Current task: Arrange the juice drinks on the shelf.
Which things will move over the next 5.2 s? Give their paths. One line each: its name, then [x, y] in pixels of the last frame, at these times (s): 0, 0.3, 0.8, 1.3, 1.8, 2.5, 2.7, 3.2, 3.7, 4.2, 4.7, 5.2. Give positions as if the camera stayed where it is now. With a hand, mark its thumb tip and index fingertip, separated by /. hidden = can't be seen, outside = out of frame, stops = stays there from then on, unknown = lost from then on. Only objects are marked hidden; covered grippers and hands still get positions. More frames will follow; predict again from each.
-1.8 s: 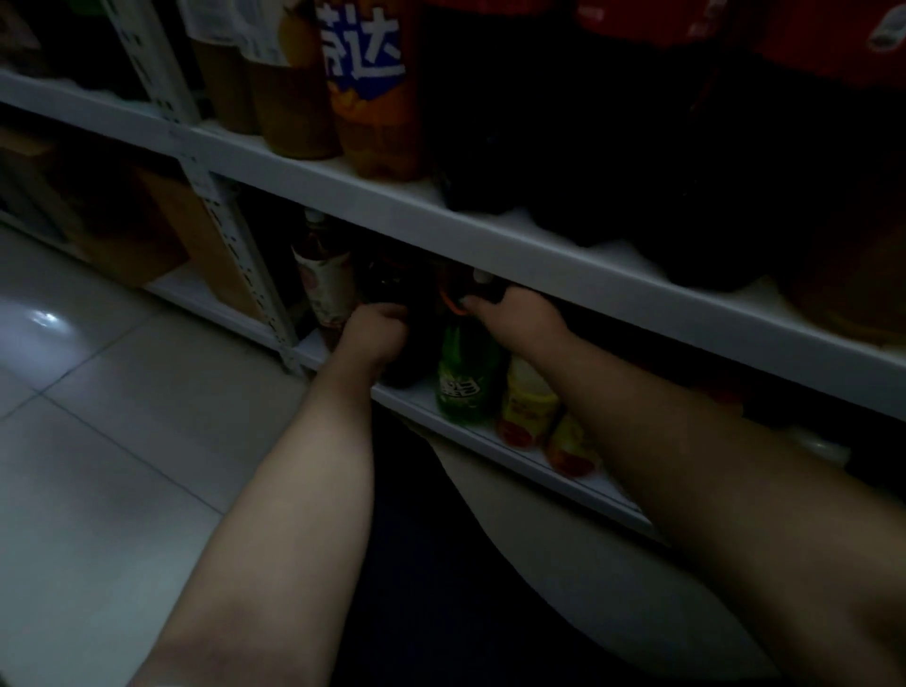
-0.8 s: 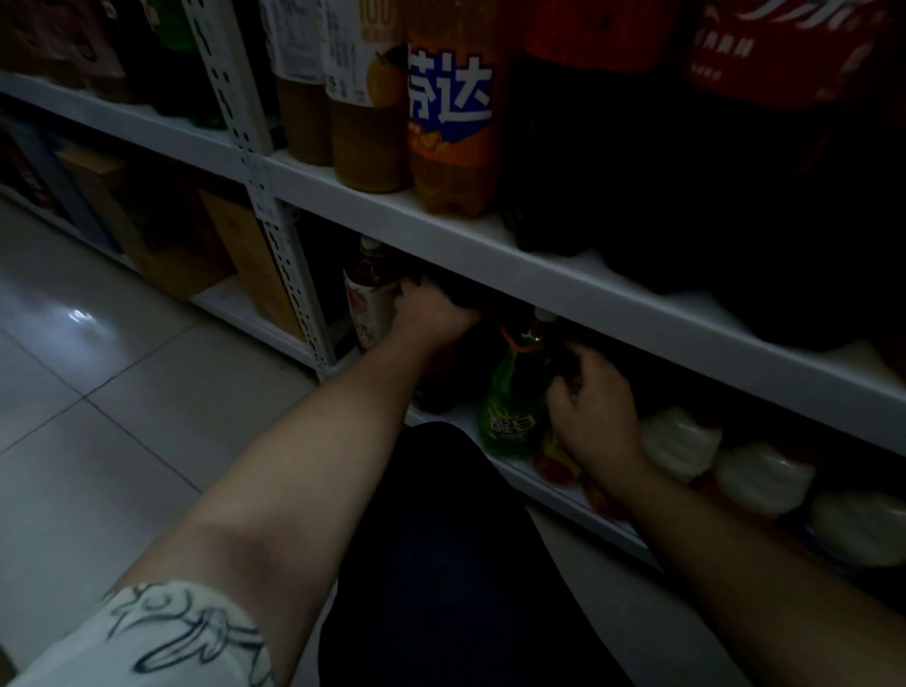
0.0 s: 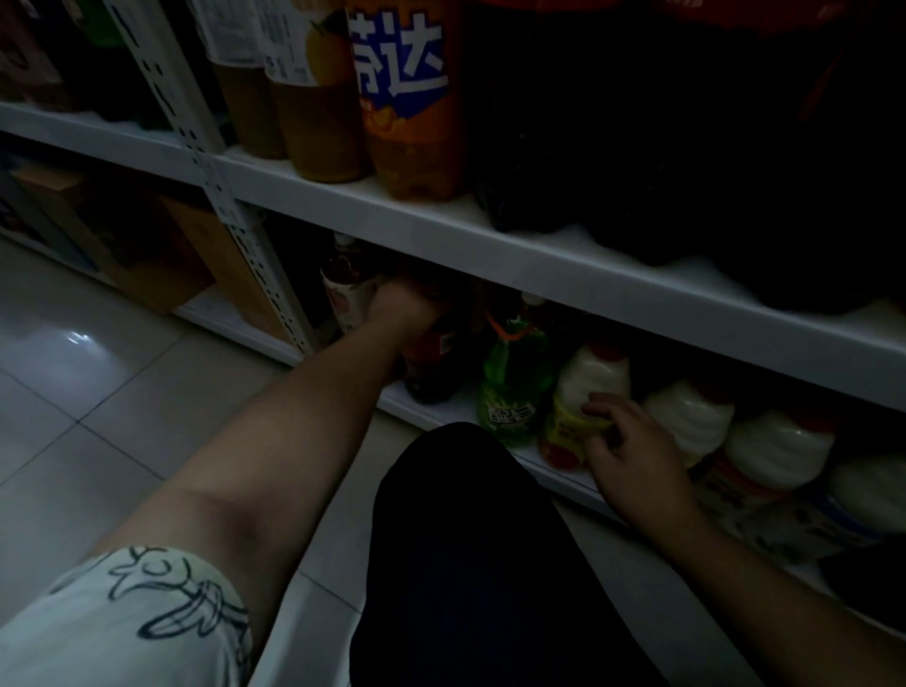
brown drink bottle with white label and white cap: [354, 300] [354, 300] [354, 300] [354, 300] [354, 300] [364, 313] [371, 317] stops
juice bottle with white 100% orange label: [311, 64] [311, 64] [311, 64] [311, 64] [311, 64] [311, 64] [311, 64] [311, 64] [311, 64] [311, 64] [312, 16] [320, 30]
juice bottle with white peach label: [241, 57] [241, 57] [241, 57] [241, 57] [241, 57] [241, 57] [241, 57] [241, 57] [241, 57] [241, 57] [241, 57] [266, 20]
left hand: [459, 297]/[432, 258] [436, 324]/[442, 293] [451, 318]/[445, 284] [476, 321]/[427, 276] [456, 330]/[411, 279] [361, 261]/[330, 232] [377, 268]/[354, 245] [320, 262]/[306, 276] [521, 4]/outside outside [330, 80]/[286, 45] [217, 71]/[195, 45]
right hand: [592, 434]/[582, 407] [592, 441]/[583, 418] [591, 448]/[578, 425] [506, 367]/[497, 343] [503, 364]/[494, 345] [468, 361]/[460, 344] [457, 359]/[450, 342] [490, 250]/[463, 209] [706, 85]/[708, 2] [545, 65]/[514, 18] outside outside

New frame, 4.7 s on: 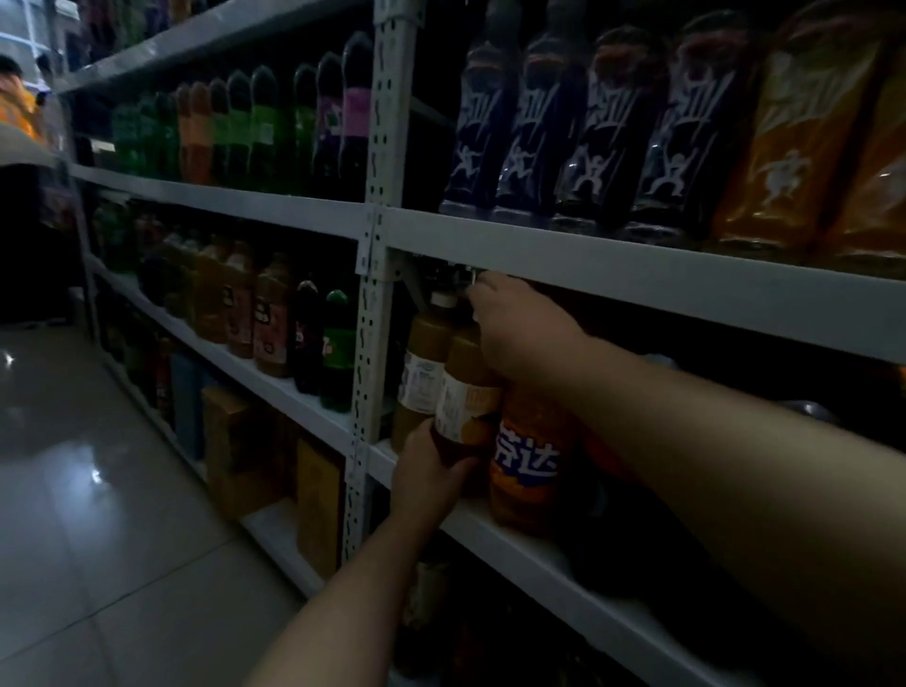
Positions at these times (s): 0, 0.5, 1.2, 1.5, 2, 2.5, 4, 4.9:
juice bottle with white 100% orange label: [469, 397] [473, 406] [473, 408] [472, 408] [474, 408] [475, 409] [462, 448] [462, 448]
left hand: [479, 452]/[455, 421] [409, 423]/[400, 403] [412, 428]/[398, 401] [429, 430]/[415, 392] [427, 434]/[396, 398] [425, 440]/[398, 404] [497, 242]/[498, 206] [229, 91]/[252, 113]
right hand: [476, 324]/[466, 301] [485, 332]/[477, 325] [480, 322]/[476, 321] [489, 327]/[487, 326] [486, 327]/[487, 331] [491, 334]/[489, 335] [638, 259]/[639, 304] [285, 24]/[314, 43]

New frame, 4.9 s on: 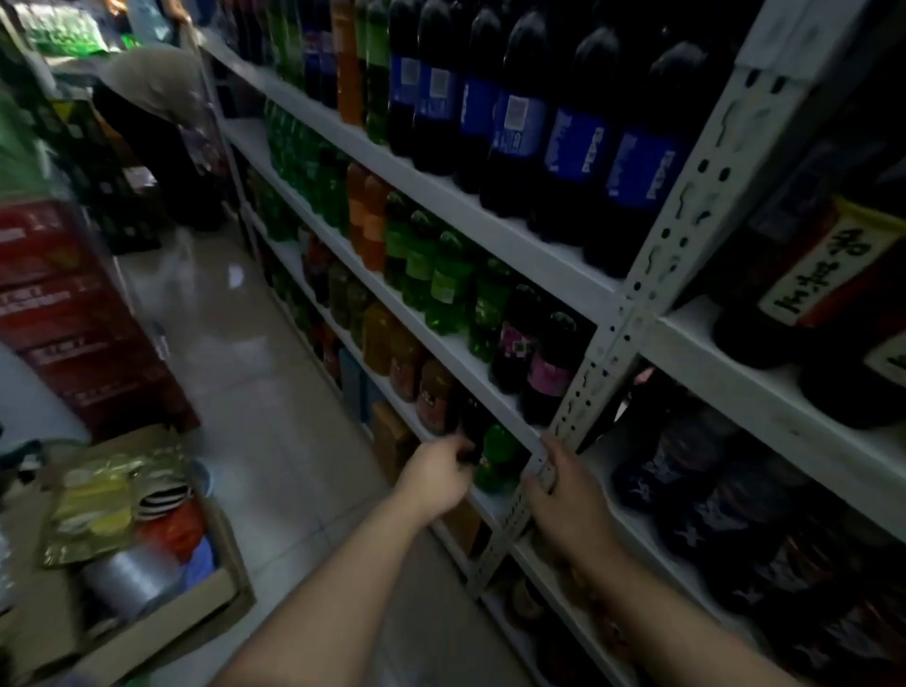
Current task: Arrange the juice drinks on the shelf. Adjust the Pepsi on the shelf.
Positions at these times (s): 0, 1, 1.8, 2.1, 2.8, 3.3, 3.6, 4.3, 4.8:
dark soda bottle with pink and black label: [552, 368] [543, 366] [520, 339] [527, 348] [524, 346] [523, 342] stops
dark soda bottle with pink and black label: [517, 340] [510, 339] [490, 307] [497, 314] [494, 315] [492, 313] [487, 310] [488, 309] [481, 305]
left hand: [468, 461]/[476, 445] [503, 368]/[496, 342] [514, 295]/[497, 286] [539, 305]/[503, 302] [527, 300]/[525, 293] [520, 299]/[531, 289] [527, 309]/[528, 291] [521, 310]/[524, 292] [514, 310]/[526, 285]
right hand: [524, 465]/[536, 428] [524, 367]/[575, 360] [537, 312]/[556, 313] [538, 320]/[578, 316] [536, 309]/[560, 314] [529, 307]/[553, 326] [539, 313]/[548, 320] [530, 312]/[569, 325] [524, 308]/[569, 308]

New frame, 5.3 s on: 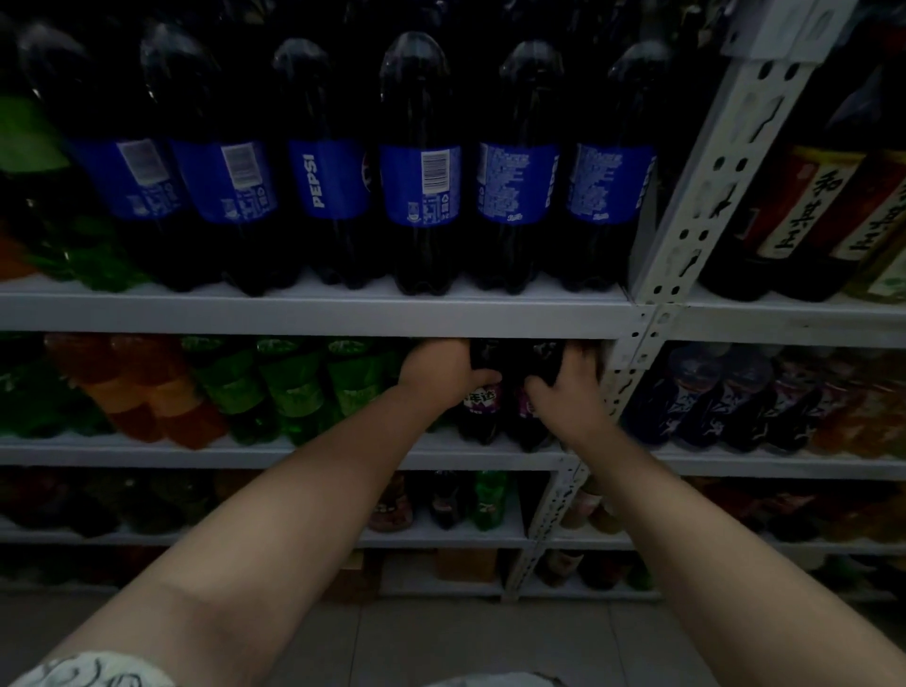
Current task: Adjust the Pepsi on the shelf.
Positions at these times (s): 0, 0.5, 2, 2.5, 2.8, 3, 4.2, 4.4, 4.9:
Pepsi bottle with blue label: [517, 181] [517, 181] [518, 184] [521, 182] [523, 179] [521, 180] [535, 157] [524, 168] [516, 174]
left hand: [501, 371]/[471, 338] [497, 368]/[472, 340] [551, 88]/[529, 29] [582, 98]/[527, 38] [576, 73]/[527, 30] [595, 62]/[517, 25] [567, 91]/[541, 9] [533, 246]/[487, 196] [546, 287]/[474, 204]
right hand: [525, 374]/[559, 324] [533, 377]/[558, 333] [622, 44]/[692, 27] [620, 72]/[654, 44] [593, 75]/[672, 34] [606, 88]/[647, 30] [589, 251]/[648, 195] [578, 253]/[636, 206] [561, 256]/[644, 189]

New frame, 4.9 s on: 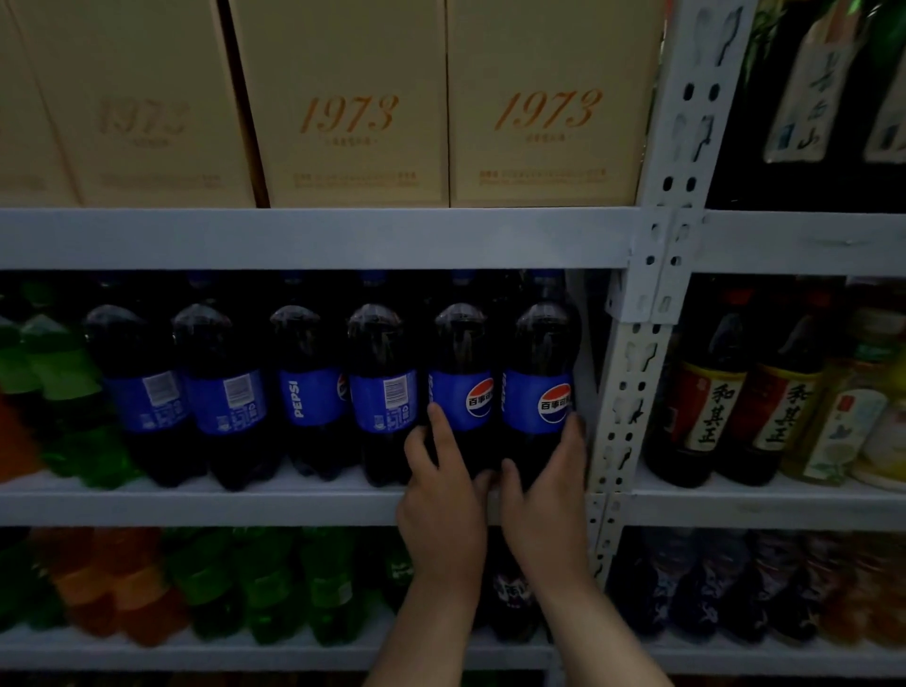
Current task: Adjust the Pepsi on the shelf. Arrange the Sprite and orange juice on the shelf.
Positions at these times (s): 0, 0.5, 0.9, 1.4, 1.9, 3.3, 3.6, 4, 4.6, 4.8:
left hand: [498, 481]/[429, 412] [492, 470]/[424, 413] [500, 474]/[427, 405] [487, 476]/[446, 404] [425, 453]/[355, 420] [327, 428]/[275, 409] [353, 425]/[273, 384] [326, 433]/[245, 372] [328, 487]/[290, 433] [331, 484]/[299, 433]
right hand: [505, 457]/[566, 403] [504, 446]/[571, 390] [505, 441]/[574, 393] [511, 444]/[570, 395] [382, 354]/[402, 313] [367, 321]/[383, 291] [372, 396]/[371, 365] [301, 342]/[315, 289] [258, 310]/[298, 301] [260, 316]/[293, 309]

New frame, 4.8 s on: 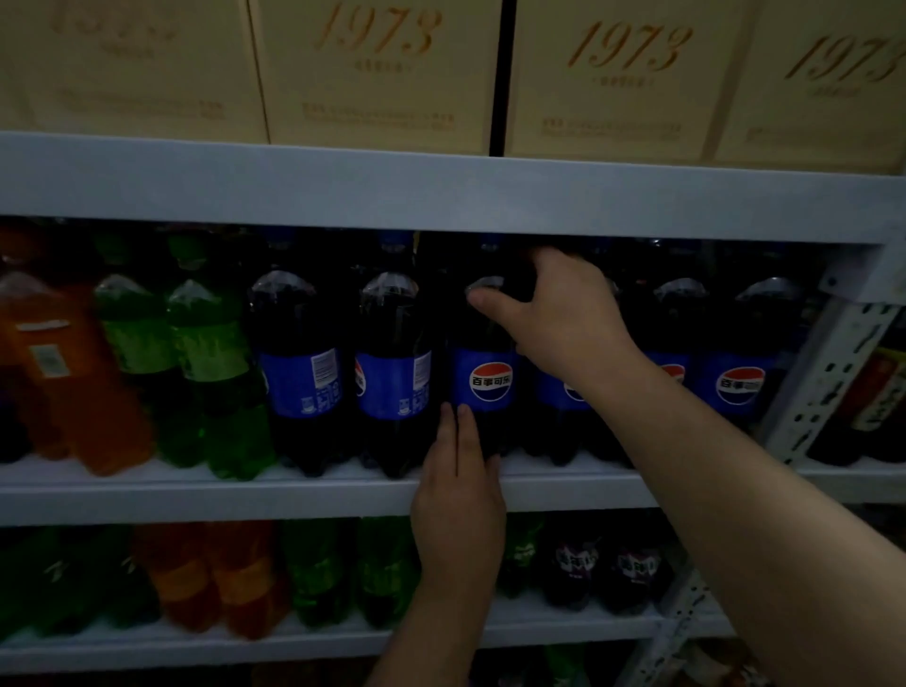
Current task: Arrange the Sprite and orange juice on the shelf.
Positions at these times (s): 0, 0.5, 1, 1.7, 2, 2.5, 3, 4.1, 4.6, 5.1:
Pepsi bottle with blue label: [300, 375] [300, 375] [300, 375] [300, 375] [300, 376] [310, 376] [314, 373] [282, 389] [282, 389] hidden
left hand: [501, 470]/[464, 416] [393, 453]/[353, 416] [408, 447]/[369, 409] [430, 441]/[382, 415] [323, 436]/[263, 407] [304, 440]/[261, 405] [343, 447]/[289, 410] [199, 469]/[202, 430] [233, 446]/[216, 414] [189, 455]/[171, 426]
right hand: [469, 286]/[502, 279] [341, 302]/[413, 249] [376, 296]/[396, 277] [373, 298]/[407, 260] [279, 313]/[312, 269] [248, 306]/[300, 268] [249, 299]/[287, 257] [150, 300]/[226, 262] [174, 303]/[196, 265] [45, 296]/[136, 250]

